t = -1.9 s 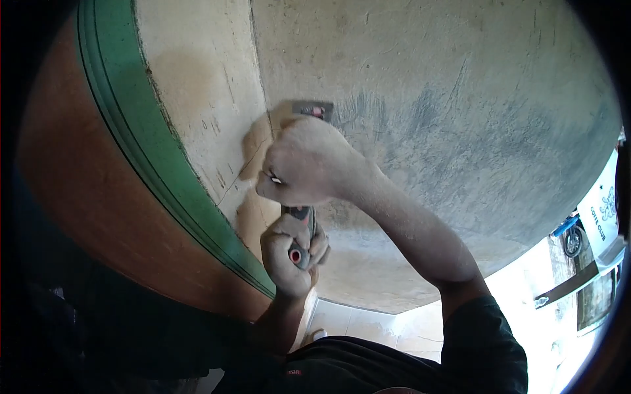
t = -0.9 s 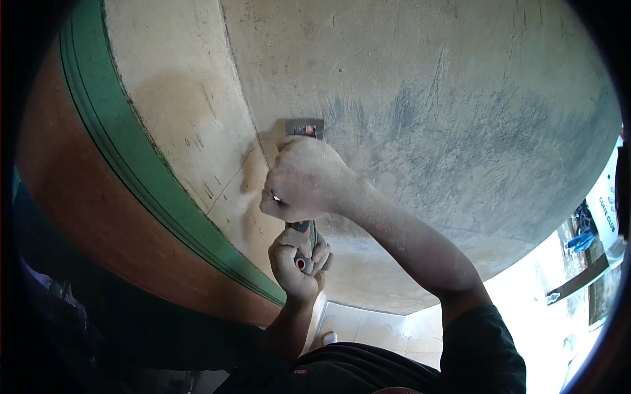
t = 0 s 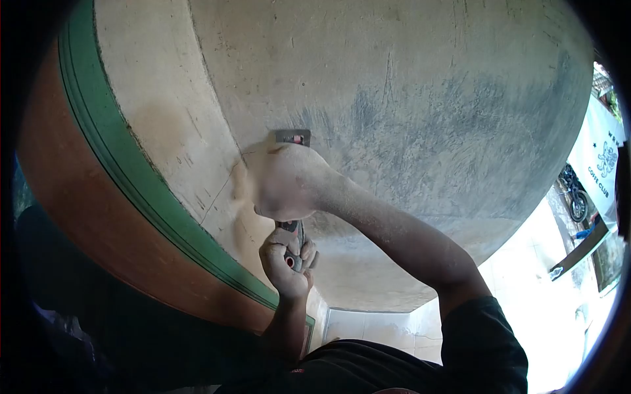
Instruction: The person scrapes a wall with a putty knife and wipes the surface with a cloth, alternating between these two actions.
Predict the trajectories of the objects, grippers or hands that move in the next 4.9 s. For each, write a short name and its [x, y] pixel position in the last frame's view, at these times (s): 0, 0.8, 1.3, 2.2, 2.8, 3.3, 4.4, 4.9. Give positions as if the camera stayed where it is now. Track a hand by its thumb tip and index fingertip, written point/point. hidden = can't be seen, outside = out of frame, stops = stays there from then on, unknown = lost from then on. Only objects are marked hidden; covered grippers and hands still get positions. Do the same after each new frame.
putty knife with black and red handle: [291, 195] [276, 169] [320, 200] [310, 177] [308, 174] [307, 192] [307, 214] [308, 199]
left hand: [285, 236]/[293, 252] [269, 218]/[276, 235] [316, 240]/[322, 255] [303, 229]/[310, 244] [302, 223]/[308, 241] [299, 232]/[303, 250] [306, 253]/[308, 265] [308, 246]/[313, 255]
right hand: [264, 195]/[291, 195] [241, 165]/[268, 164] [285, 192]/[313, 189] [270, 170]/[297, 171] [275, 174]/[301, 176] [269, 180]/[296, 176] [274, 203]/[297, 202] [277, 192]/[302, 196]

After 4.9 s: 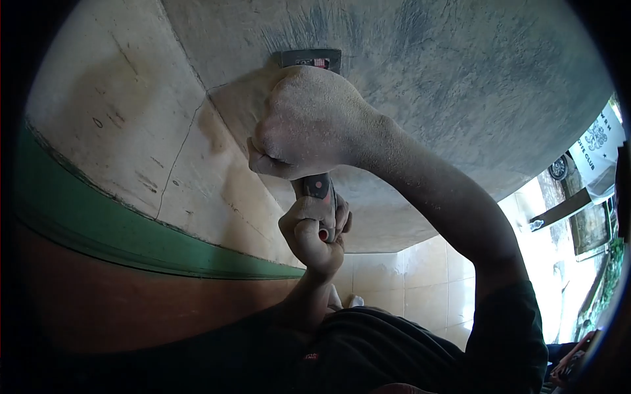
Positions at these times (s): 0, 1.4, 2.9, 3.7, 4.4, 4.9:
putty knife with black and red handle: [314, 148] [303, 164] [293, 166] [299, 135] [406, 213] [421, 242]
left hand: [319, 215]/[327, 228] [305, 218]/[309, 226] [295, 213]/[311, 219] [301, 196]/[309, 214] [386, 258]/[391, 237] [379, 246]/[392, 253]
right hand: [267, 141]/[305, 143] [250, 161]/[287, 162] [240, 165]/[276, 160] [233, 127]/[277, 123] [413, 243]/[413, 219] [408, 245]/[405, 246]

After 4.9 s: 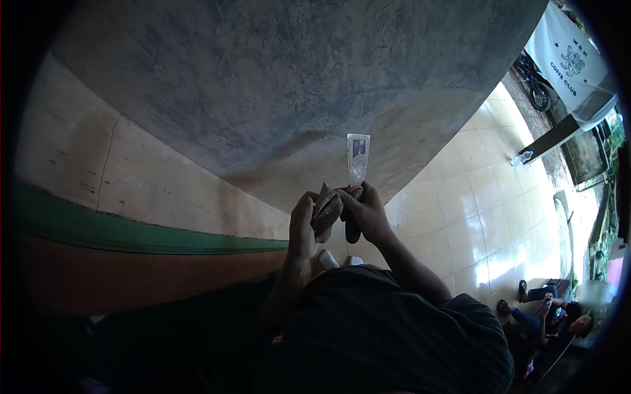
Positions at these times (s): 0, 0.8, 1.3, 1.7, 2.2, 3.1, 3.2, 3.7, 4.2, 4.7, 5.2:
putty knife with black and red handle: [356, 184] [342, 186] [386, 209] [408, 211] [413, 219] [373, 215] [364, 219] [254, 213] [205, 201] [179, 120] [163, 92]
small beige-brown cloth: [326, 210] [194, 186] [261, 23] [319, 25] [378, 92] [383, 260] [374, 264] hidden hidden hidden hidden
left hand: [305, 197]/[325, 201] [176, 195]/[189, 183] [293, 45]/[268, 15] [344, 46]/[334, 18] [383, 112]/[389, 84] [383, 237]/[379, 236] [375, 243]/[367, 227] [277, 258]/[258, 223] [212, 258]/[234, 252] [175, 166]/[198, 174] [152, 143]/[181, 161]
right hand: [339, 190]/[341, 192] [331, 206]/[335, 198] [381, 222]/[384, 216] [404, 222]/[408, 220] [405, 225]/[411, 226] [374, 219]/[360, 227] [364, 207]/[352, 212] [227, 128]/[202, 88] [144, 84]/[169, 96] [144, 145]/[172, 120] [123, 108]/[155, 93]

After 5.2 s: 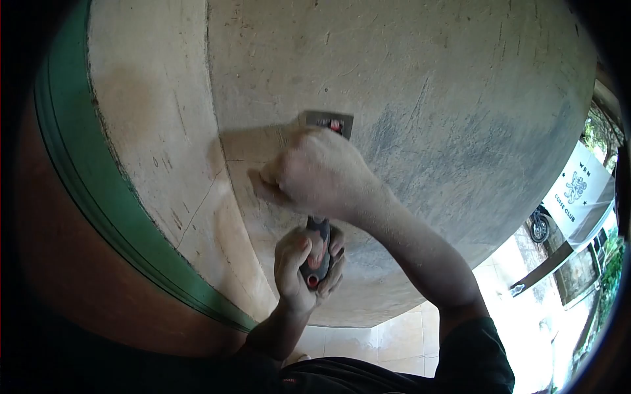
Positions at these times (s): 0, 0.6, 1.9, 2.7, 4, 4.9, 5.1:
putty knife with black and red handle: [320, 197] [327, 187] [329, 214] [338, 191] [345, 187] [385, 295] [415, 280]
left hand: [298, 236]/[313, 262] [305, 218]/[318, 247] [303, 249]/[319, 272] [312, 221]/[326, 251] [319, 236]/[332, 254] [377, 321]/[369, 295] [347, 308]/[344, 294]
right hand: [260, 176]/[302, 187] [266, 158]/[310, 173] [277, 187]/[309, 197] [285, 163]/[314, 172] [315, 223]/[330, 214] [381, 306]/[363, 303] [402, 293]/[389, 286]

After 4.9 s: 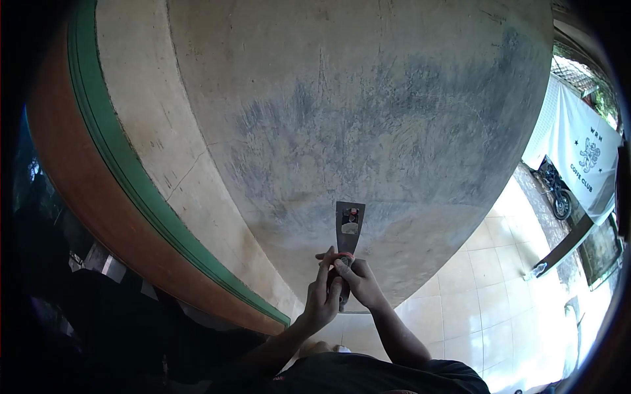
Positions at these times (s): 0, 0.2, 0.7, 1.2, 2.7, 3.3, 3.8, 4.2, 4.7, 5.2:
putty knife with black and red handle: [346, 251] [368, 233] [371, 188] [370, 172] [377, 153] [379, 121] [372, 153] [377, 159] [368, 188] [362, 230]
small beige-brown cloth: hidden [294, 265] hidden hidden hidden hidden hidden hidden hidden [300, 222]
left hand: [339, 278]/[331, 252] [303, 259]/[300, 245] [385, 191]/[381, 185] [387, 173]/[379, 170] [396, 152]/[387, 149] [396, 118]/[388, 117] [385, 145]/[376, 144] [391, 150]/[382, 150] [383, 189]/[379, 186] [295, 213]/[300, 206]
right hand: [338, 260]/[326, 260] [353, 245]/[344, 240] [383, 207]/[374, 182] [385, 192]/[369, 188] [393, 169]/[378, 174] [396, 136]/[380, 143] [386, 168]/[369, 171] [393, 174]/[377, 177] [382, 203]/[368, 206] [372, 249]/[355, 239]

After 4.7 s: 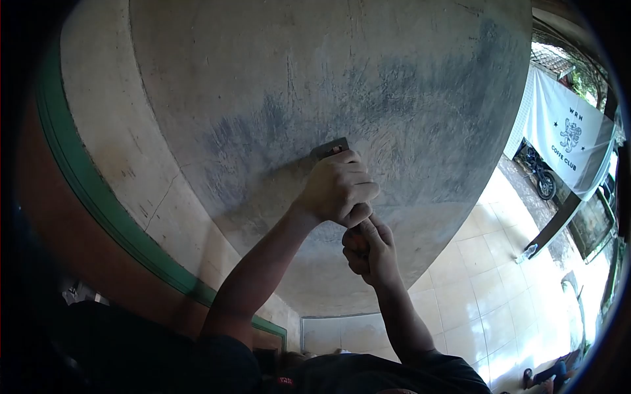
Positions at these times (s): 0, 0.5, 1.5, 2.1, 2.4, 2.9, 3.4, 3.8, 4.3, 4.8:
putty knife with black and red handle: [348, 199] [347, 242] [281, 270] [255, 198] [255, 204] [243, 190] [253, 179] [245, 177] [226, 166] [241, 167]
small beige-brown cloth: hidden [281, 243] [286, 341] [277, 285] [278, 285] [274, 272] [293, 257] [272, 260] [234, 257] [261, 253]
left hand: [364, 198]/[359, 196] [275, 234]/[279, 226] [287, 311]/[293, 289] [246, 235]/[269, 236] [251, 243]/[270, 223] [231, 238]/[244, 245] [238, 225]/[259, 236] [218, 227]/[236, 235] [191, 215]/[206, 225] [216, 218]/[232, 222]
right hand: [364, 214]/[351, 217] [359, 261]/[340, 251] [293, 282]/[308, 255] [227, 229]/[255, 214] [217, 220]/[243, 205] [205, 190]/[233, 185] [218, 182]/[240, 181] [223, 213]/[255, 203] [213, 210]/[224, 203] [230, 207]/[246, 201]

